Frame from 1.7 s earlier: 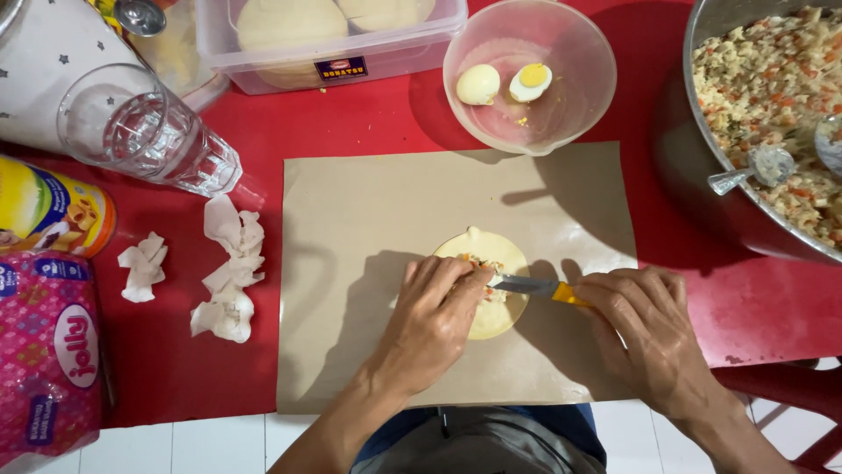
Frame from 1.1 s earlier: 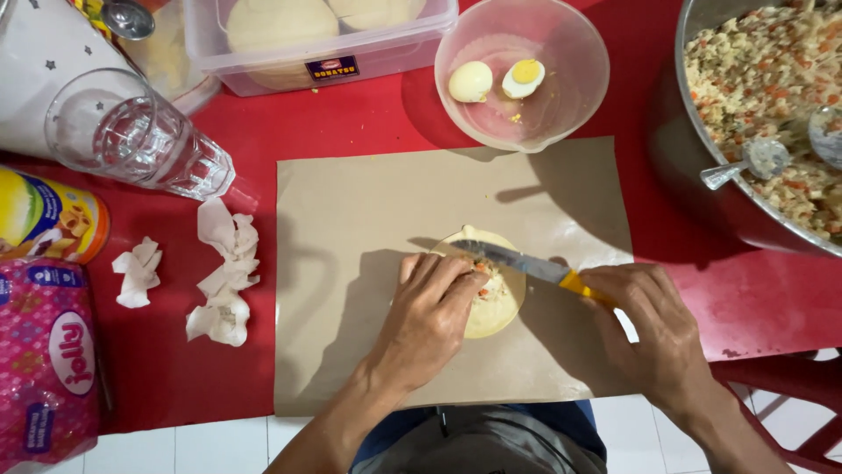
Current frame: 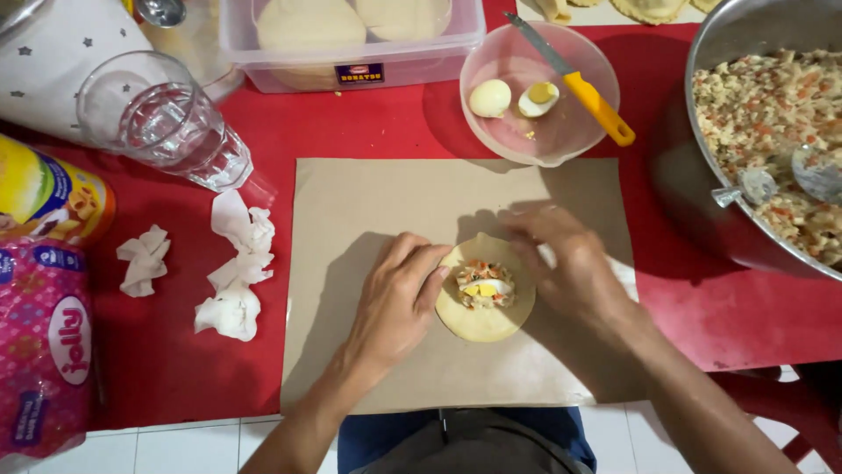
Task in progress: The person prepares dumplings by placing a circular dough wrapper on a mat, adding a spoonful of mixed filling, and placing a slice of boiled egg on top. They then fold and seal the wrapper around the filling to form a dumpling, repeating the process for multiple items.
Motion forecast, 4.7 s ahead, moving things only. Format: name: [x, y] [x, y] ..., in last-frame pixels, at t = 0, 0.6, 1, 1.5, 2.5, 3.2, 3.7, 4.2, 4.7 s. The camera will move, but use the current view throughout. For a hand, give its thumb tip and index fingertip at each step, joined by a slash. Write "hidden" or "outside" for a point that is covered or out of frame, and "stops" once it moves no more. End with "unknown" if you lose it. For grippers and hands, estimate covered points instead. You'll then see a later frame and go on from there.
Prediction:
left hand: [445, 267]/[450, 251] [472, 253]/[475, 244] [478, 253]/[481, 250] [489, 245]/[481, 259] [491, 288]/[491, 264] [486, 279]/[497, 260] [491, 278]/[496, 257] [480, 259]/[493, 252] [480, 252]/[491, 258]
right hand: [511, 241]/[502, 220] [493, 243]/[491, 237] [498, 252]/[494, 251] [482, 348]/[495, 331] [484, 340]/[494, 317] [503, 298]/[494, 295] [496, 280]/[491, 280] [490, 304]/[479, 301] [492, 317]/[472, 296]

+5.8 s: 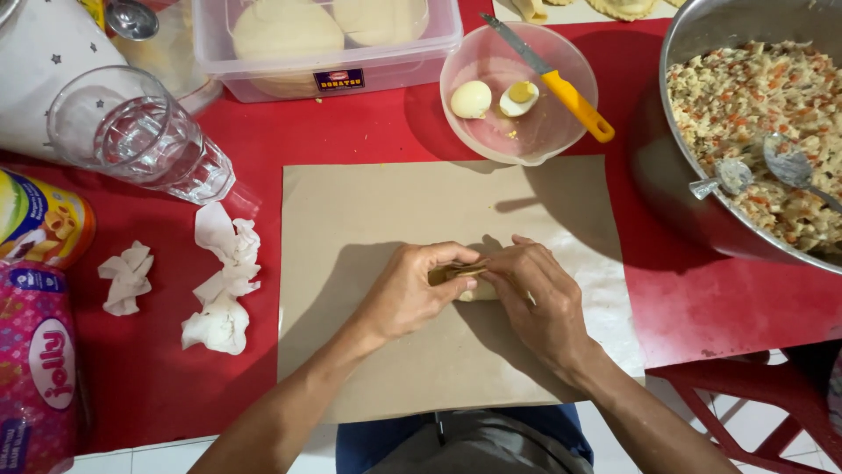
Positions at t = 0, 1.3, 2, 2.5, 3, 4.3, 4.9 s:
dough wrapper with filling (dumpling): [472, 280] [492, 288] [492, 295] [502, 291] [508, 295] [506, 297] [485, 295]
left hand: [474, 285]/[491, 264] [484, 282]/[498, 277] [494, 289]/[504, 283] [496, 284]/[507, 282] [507, 293]/[514, 288] [501, 293]/[514, 291] [474, 314]/[487, 274]
right hand: [485, 274]/[485, 269] [504, 291]/[504, 277] [504, 286]/[500, 280] [518, 295]/[514, 275] [529, 282]/[519, 282] [518, 287]/[511, 291] [517, 291]/[514, 288]

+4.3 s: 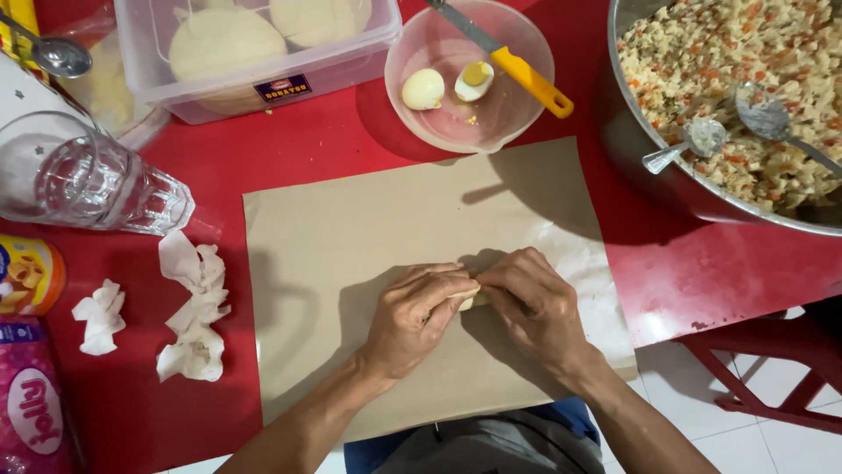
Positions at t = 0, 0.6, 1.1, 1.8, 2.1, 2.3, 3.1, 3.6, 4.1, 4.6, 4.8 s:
dough wrapper with filling (dumpling): [471, 294] [449, 294] [430, 301] [434, 301] [439, 300] stops
left hand: [465, 290]/[476, 287] [438, 315]/[447, 273] [418, 283]/[428, 284] [430, 313]/[431, 295] [428, 298]/[436, 297] [428, 302]/[435, 291] [425, 299]/[432, 295] [425, 298]/[433, 299] [433, 298]/[441, 297] [426, 308]/[425, 291] [423, 305]/[422, 296]
right hand: [484, 281]/[475, 286] [482, 286]/[479, 283] [434, 305]/[428, 284] [435, 295]/[437, 284] [437, 295]/[437, 288] [444, 303]/[438, 288] [439, 306]/[431, 287] [435, 300]/[435, 301] [447, 298]/[445, 292] [438, 313]/[433, 295] [434, 306]/[428, 299]

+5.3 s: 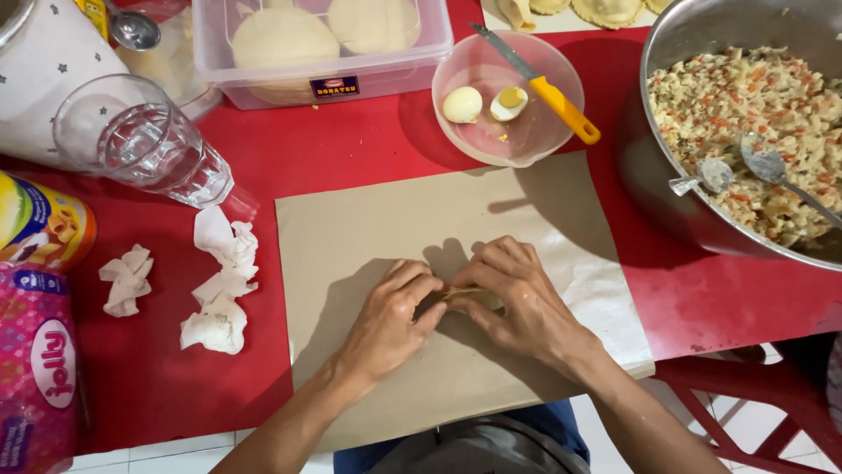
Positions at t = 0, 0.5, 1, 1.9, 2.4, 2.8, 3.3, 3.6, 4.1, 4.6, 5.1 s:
dough wrapper with filling (dumpling): [463, 298] [468, 298] [447, 298] [516, 291] [510, 293] [512, 292] [478, 296] [479, 296] [465, 303] [480, 297] [476, 300]
left hand: [444, 304]/[444, 293] [443, 305]/[447, 289] [436, 295]/[440, 293] [512, 287]/[513, 285] [515, 294]/[520, 287] [515, 298]/[519, 288] [455, 320]/[454, 279] [447, 305]/[444, 292] [447, 302]/[450, 298] [466, 316]/[464, 284] [465, 323]/[463, 278]
right hand: [458, 303]/[454, 293] [462, 307]/[455, 290] [448, 293]/[449, 294] [519, 299]/[514, 275] [520, 291]/[514, 290] [516, 297]/[512, 290] [518, 301]/[518, 288] [522, 296]/[520, 293] [471, 299]/[465, 294] [476, 313]/[467, 284] [468, 331]/[469, 271]

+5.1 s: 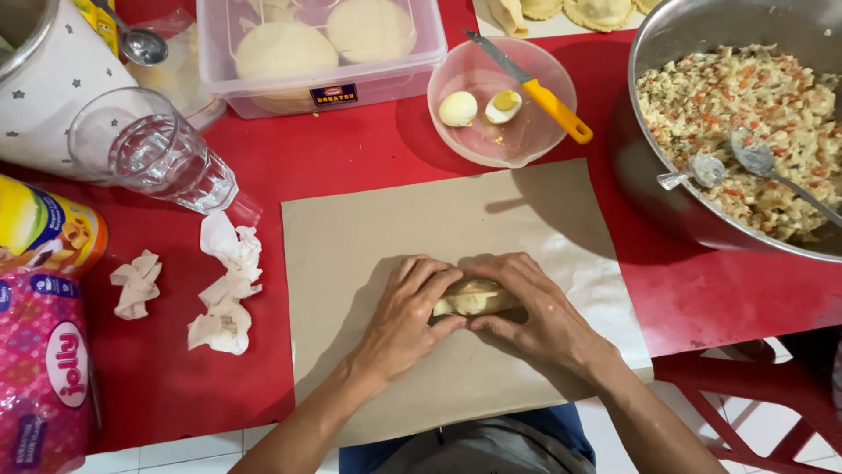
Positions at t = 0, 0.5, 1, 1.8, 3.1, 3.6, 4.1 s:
dough wrapper with filling (dumpling): [474, 298] [478, 298] [461, 302] [470, 300] [501, 296] [503, 298] [493, 298]
left hand: [464, 322]/[461, 277] [462, 315]/[466, 285] [438, 313]/[433, 298] [457, 305]/[461, 291] [498, 295]/[503, 292] [505, 294]/[508, 294] [485, 318]/[502, 273]
right hand: [465, 328]/[465, 268] [485, 318]/[482, 280] [455, 314]/[450, 294] [474, 306]/[472, 290] [513, 294]/[509, 291] [514, 295]/[512, 291] [516, 301]/[517, 293]

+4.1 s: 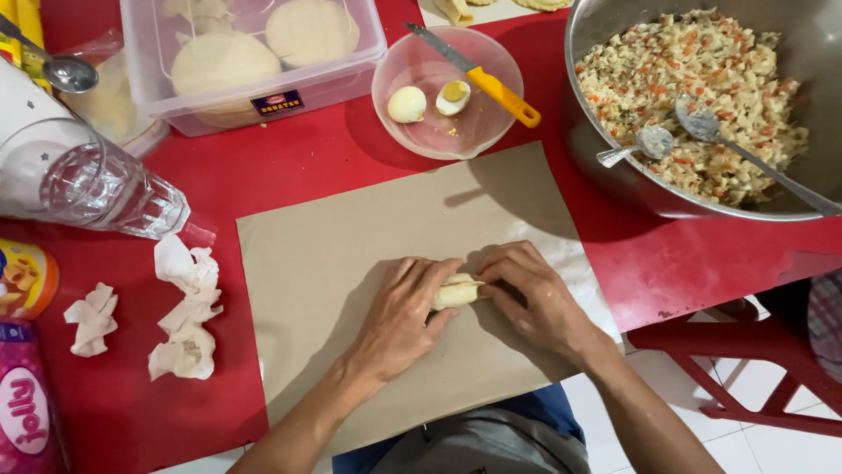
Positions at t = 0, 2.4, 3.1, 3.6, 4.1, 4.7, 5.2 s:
dough wrapper with filling (dumpling): [455, 291] outside stops
clear plastic container lid: [249, 37] [249, 37] [249, 37] outside outside stops
round flat dough wrapper: [225, 68] [225, 68] [225, 68] [225, 68] [265, 80] [273, 87] [261, 84]
left hand: [452, 312]/[463, 265] [417, 221]/[418, 234] [317, 130]/[309, 102] [217, 39]/[215, 17] [210, 30]/[206, 4] [207, 22]/[201, 1] [205, 13]/outside
right hand: [479, 291]/[479, 284] outside [371, 0]/[371, 5] outside [273, 47]/[271, 39] [255, 49]/[260, 38] [228, 55]/[231, 45]

